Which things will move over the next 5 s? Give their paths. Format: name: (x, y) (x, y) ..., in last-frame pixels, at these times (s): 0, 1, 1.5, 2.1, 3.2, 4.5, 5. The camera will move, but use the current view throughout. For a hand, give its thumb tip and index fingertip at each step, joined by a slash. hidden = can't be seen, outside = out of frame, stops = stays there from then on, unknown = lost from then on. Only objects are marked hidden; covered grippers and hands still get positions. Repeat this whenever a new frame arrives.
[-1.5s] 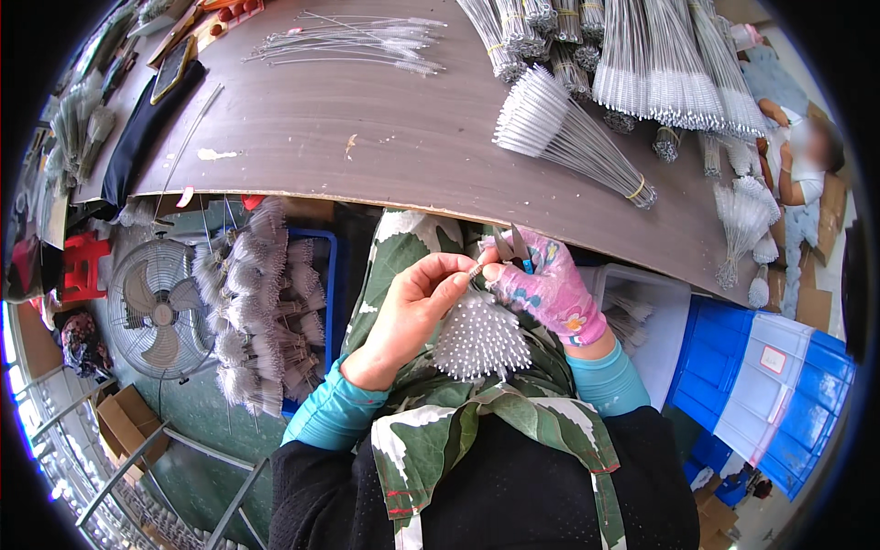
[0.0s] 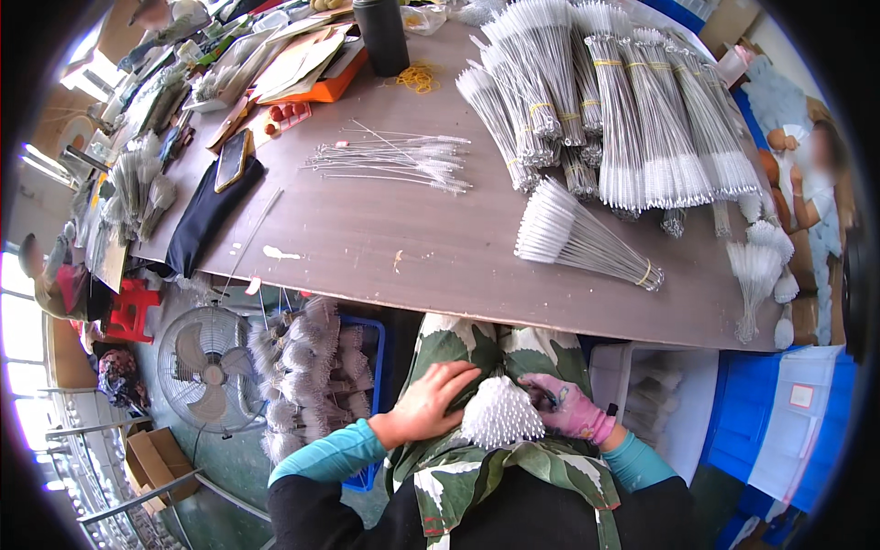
banded bundle of white wire brushes: (500, 415) (511, 343) stops
small blue-handled snips: (542, 397) (557, 368) (567, 364) hidden hidden hidden (548, 328)
left hand: (456, 401)/(478, 370) (530, 354)/(537, 323) (526, 346)/(528, 331) (521, 347)/(526, 335) (522, 347)/(527, 335) (524, 345)/(528, 332) (529, 354)/(535, 329)
right hand: (531, 413)/(525, 378) (541, 373)/(537, 352) (577, 351)/(552, 364) (563, 355)/(567, 352) (562, 356)/(575, 352) (549, 322)/(565, 317) (546, 341)/(565, 312)

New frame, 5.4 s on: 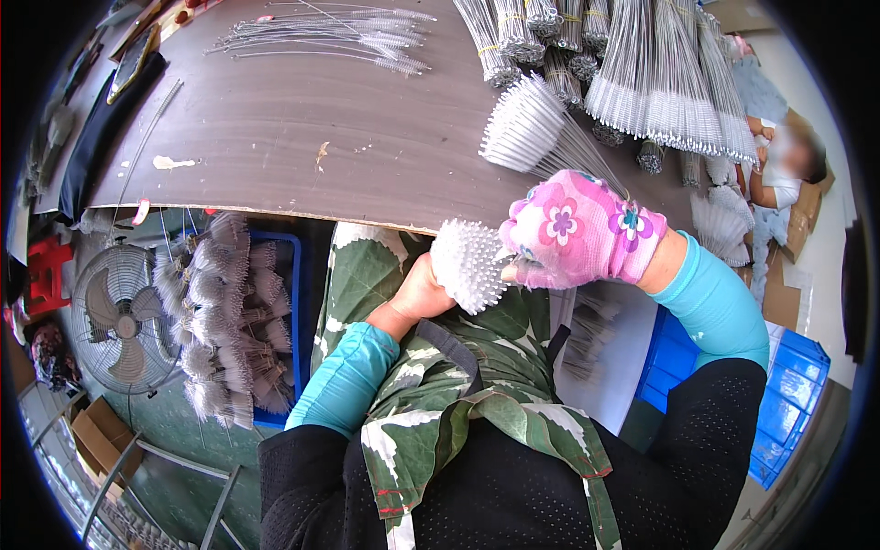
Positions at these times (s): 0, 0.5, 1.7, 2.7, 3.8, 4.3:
banded bundle of white wire brushes: (467, 267) (474, 269) (483, 264) (479, 262) (478, 264) (481, 252)
small blue-handled snips: (512, 256) (521, 260) (550, 289) (580, 280) (567, 248) (533, 251)
left hand: (477, 281)/(483, 258) (480, 285)/(486, 266) (476, 273)/(466, 248) (471, 272)/(457, 249) (473, 272)/(459, 246) (484, 276)/(469, 240)
right hand: (515, 273)/(529, 239) (519, 287)/(535, 248) (540, 274)/(537, 297) (575, 281)/(558, 279) (546, 245)/(547, 239) (532, 259)/(527, 229)

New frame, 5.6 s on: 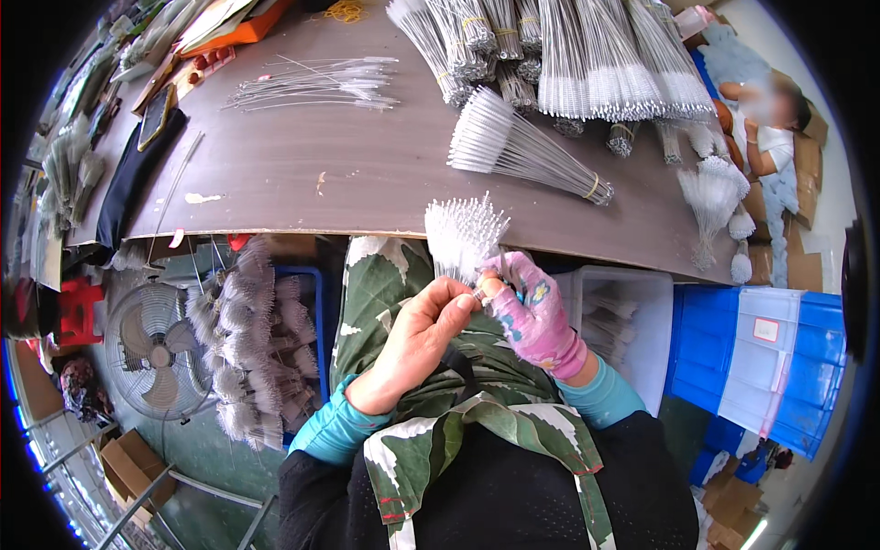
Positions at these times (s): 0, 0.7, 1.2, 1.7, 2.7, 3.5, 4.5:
small blue-handled snips: (507, 275) (538, 272) (523, 278) (536, 268) (508, 314) (500, 329) (548, 291)
single thin wire brush: (474, 293) (481, 292) (423, 325) (475, 294) (389, 326) (473, 306) (474, 313)
left hand: (468, 301)/(473, 304) (477, 298)/(487, 300) (480, 303)/(479, 296) (472, 297)/(484, 303) (477, 327)/(476, 324) (469, 312)/(480, 300) (470, 316)/(477, 316)
right hand: (494, 276)/(487, 268) (520, 273)/(510, 269) (505, 281)/(501, 278) (514, 271)/(505, 275) (497, 324)/(498, 317) (497, 317)/(484, 341) (545, 285)/(530, 296)

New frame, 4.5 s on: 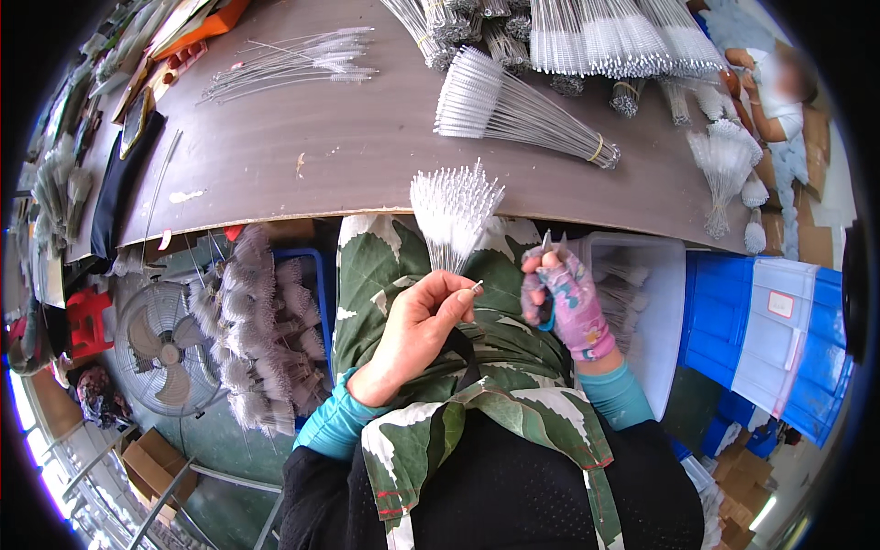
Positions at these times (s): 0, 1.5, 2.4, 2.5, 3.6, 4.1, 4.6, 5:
banded bundle of white wire brushes: (452, 223) (452, 223) (452, 223) (452, 223) (452, 223) (441, 222) (443, 241) (448, 242)
small blue-handled snips: (553, 261) (496, 298) (528, 262) (524, 261) (541, 192) (515, 243) (576, 267) (603, 238)
left hand: (468, 292)/(477, 291) (465, 290)/(467, 304) (461, 300)/(465, 313) (454, 298)/(459, 310) (410, 247)/(405, 233) (480, 257)/(465, 223) (448, 233)/(458, 224) (444, 233)/(455, 210)
right hand: (550, 255)/(534, 267) (494, 291)/(485, 312) (525, 260)/(508, 266) (521, 261)/(506, 264) (524, 205)/(515, 181) (495, 254)/(494, 210) (567, 268)/(570, 266) (598, 240)/(609, 241)

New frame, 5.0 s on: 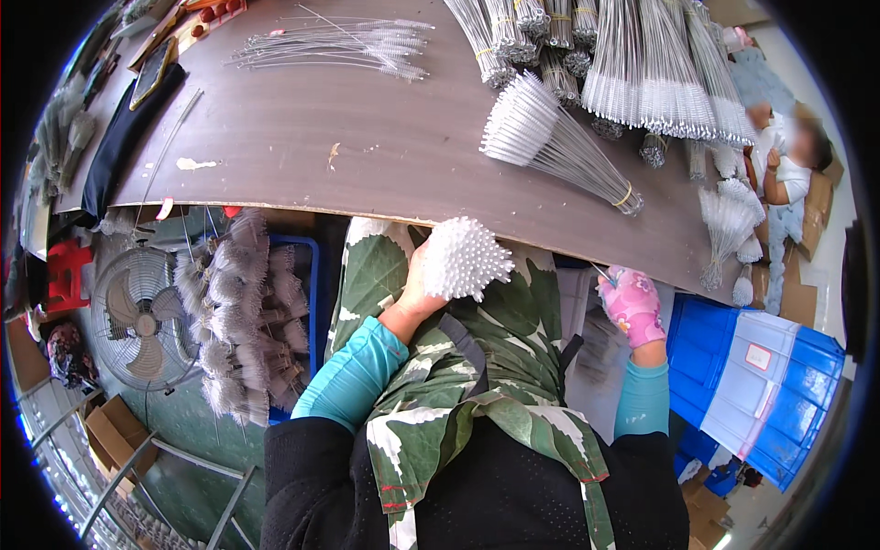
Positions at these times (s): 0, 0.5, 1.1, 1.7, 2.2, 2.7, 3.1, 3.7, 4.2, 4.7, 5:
banded bundle of white wire brushes: (465, 263) (465, 260) (471, 254) (490, 231) (518, 259) (513, 256) (511, 260) (515, 259) stops
small blue-handled snips: (606, 278) (597, 264) (548, 250) (619, 216) (616, 219) (610, 236) (610, 232) (620, 236) (610, 225) (613, 220) (613, 219)
left hand: (458, 250)/(471, 229) (477, 266)/(480, 248) (489, 284)/(488, 245) (518, 258)/(509, 223) (535, 285)/(533, 251) (527, 276)/(528, 250) (529, 282)/(530, 254) (528, 283)/(527, 255) (534, 279)/(533, 251) (537, 288)/(538, 253) (536, 288)/(537, 253)
right hand: (602, 279)/(611, 281) (585, 262)/(576, 254) (527, 255)/(522, 235) (602, 219)/(584, 181) (581, 223)/(585, 198) (579, 237)/(591, 224) (577, 238)/(585, 217) (591, 247)/(587, 215) (585, 240)/(585, 216) stops

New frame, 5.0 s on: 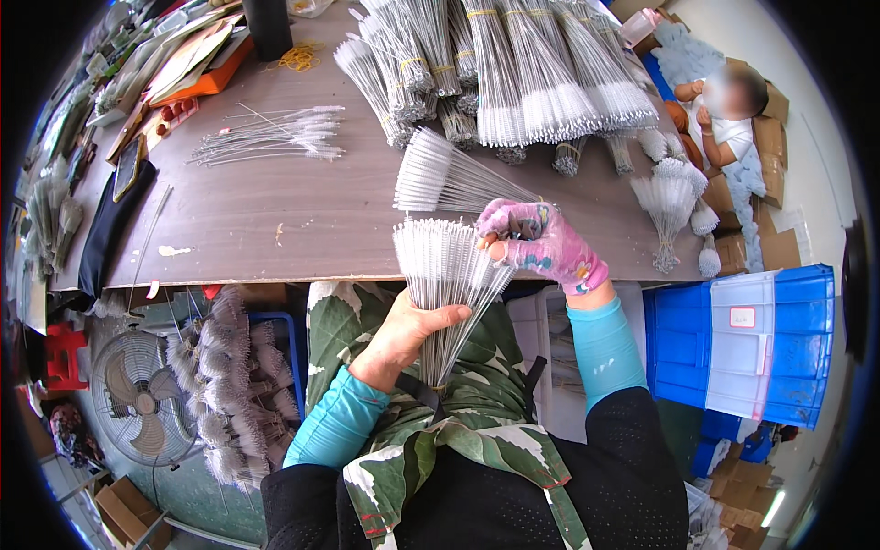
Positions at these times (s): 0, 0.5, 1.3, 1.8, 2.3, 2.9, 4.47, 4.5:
banded bundle of white wire brushes: (444, 289) (437, 287) (372, 282) (242, 394) (247, 369) (299, 302) (426, 287) (427, 287)
small blue-handled snips: (512, 232) (507, 224) (635, 137) (277, 189) (224, 199) (302, 216) (507, 229) (511, 226)
single thin wire brush: hidden (475, 283) (268, 242) (195, 230) (152, 249) stops
left hand: (467, 313)/(465, 283) (461, 308)/(461, 281) (390, 291)/(392, 272) (246, 389)/(242, 372) (255, 369)/(254, 348) (319, 307)/(311, 277) (443, 297)/(443, 273) (445, 298)/(444, 274)
right hand: (493, 256)/(485, 239) (488, 250)/(476, 230) (649, 88)/(645, 95) (259, 153)/(257, 162) (203, 180)/(201, 185) (284, 243)/(278, 224) (483, 242)/(476, 221) (481, 234)/(475, 217)

